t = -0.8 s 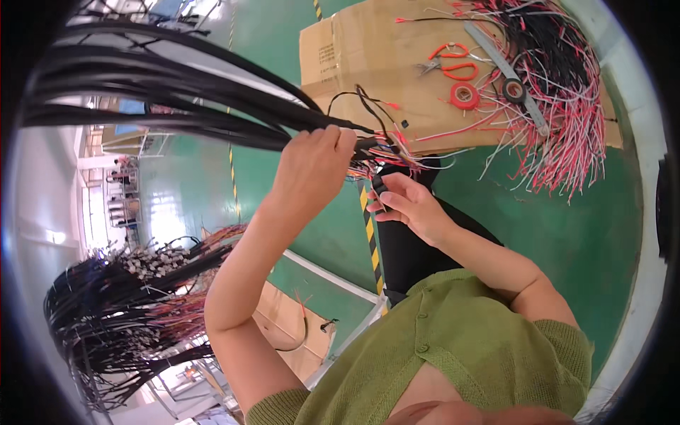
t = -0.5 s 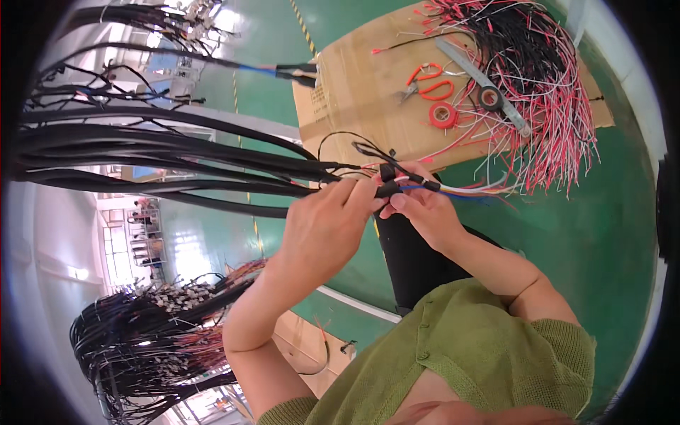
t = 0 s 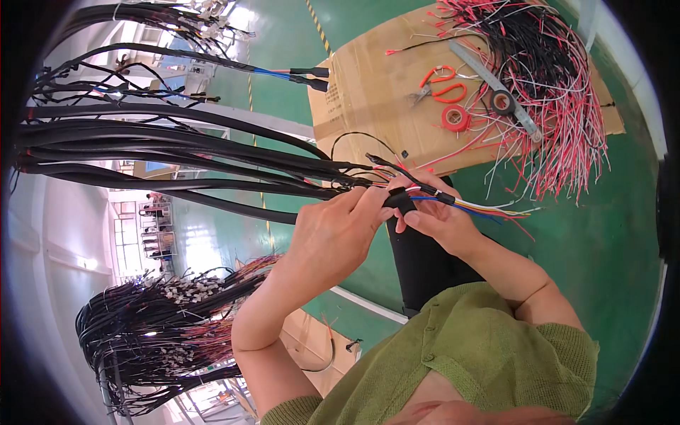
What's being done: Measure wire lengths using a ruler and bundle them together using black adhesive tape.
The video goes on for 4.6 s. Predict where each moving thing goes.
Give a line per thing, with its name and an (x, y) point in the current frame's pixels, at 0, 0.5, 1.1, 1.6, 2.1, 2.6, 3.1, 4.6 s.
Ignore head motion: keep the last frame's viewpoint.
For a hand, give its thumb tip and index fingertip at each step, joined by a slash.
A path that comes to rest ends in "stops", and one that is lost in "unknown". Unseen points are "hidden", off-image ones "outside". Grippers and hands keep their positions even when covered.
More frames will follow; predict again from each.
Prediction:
black adhesive tape roll: (397, 198) (393, 201) (383, 182) (378, 204) (368, 203) (398, 224) (400, 224) (387, 235)
black sleeved cable with colored wire ends: (255, 212) (257, 219) (260, 213) (255, 225) (255, 222) (265, 218) (272, 211) (261, 227)
left hand: (384, 213)/(379, 199) (385, 214)/(374, 209) (387, 214)/(372, 192) (388, 225)/(368, 185) (368, 213)/(332, 164) (373, 219)/(365, 197) (383, 216)/(375, 208) (371, 239)/(361, 224)
right hand: (405, 216)/(398, 176) (399, 217)/(383, 191) (400, 221)/(392, 199) (379, 229)/(352, 147) (382, 233)/(359, 153) (395, 249)/(386, 212) (398, 249)/(389, 231) (399, 227)/(399, 218)

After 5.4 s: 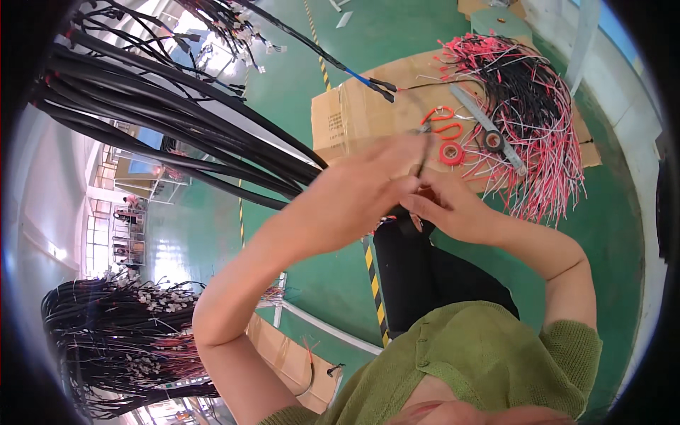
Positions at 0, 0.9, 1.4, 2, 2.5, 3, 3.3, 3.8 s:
black adhesive tape roll: (409, 223) (413, 219) (411, 249) (401, 239) (392, 257) (392, 260) (396, 271) (382, 257)
black sleeved cable with colored wire ends: (255, 199) (268, 213) (266, 216) (254, 212) (251, 204) (253, 228) (258, 230) (255, 238)
left hand: (404, 185)/(426, 141) (383, 218)/(378, 207) (384, 239)/(375, 228) (363, 223)/(372, 209) (364, 237)/(364, 225) (376, 245)/(367, 252) (374, 259)/(371, 253) (357, 247)/(358, 239)
right hand: (408, 206)/(409, 200) (425, 205)/(424, 197) (419, 223)/(420, 214) (418, 221)/(413, 207) (412, 235)/(411, 224) (404, 237)/(404, 230) (405, 247)/(400, 237) (371, 229)/(364, 221)

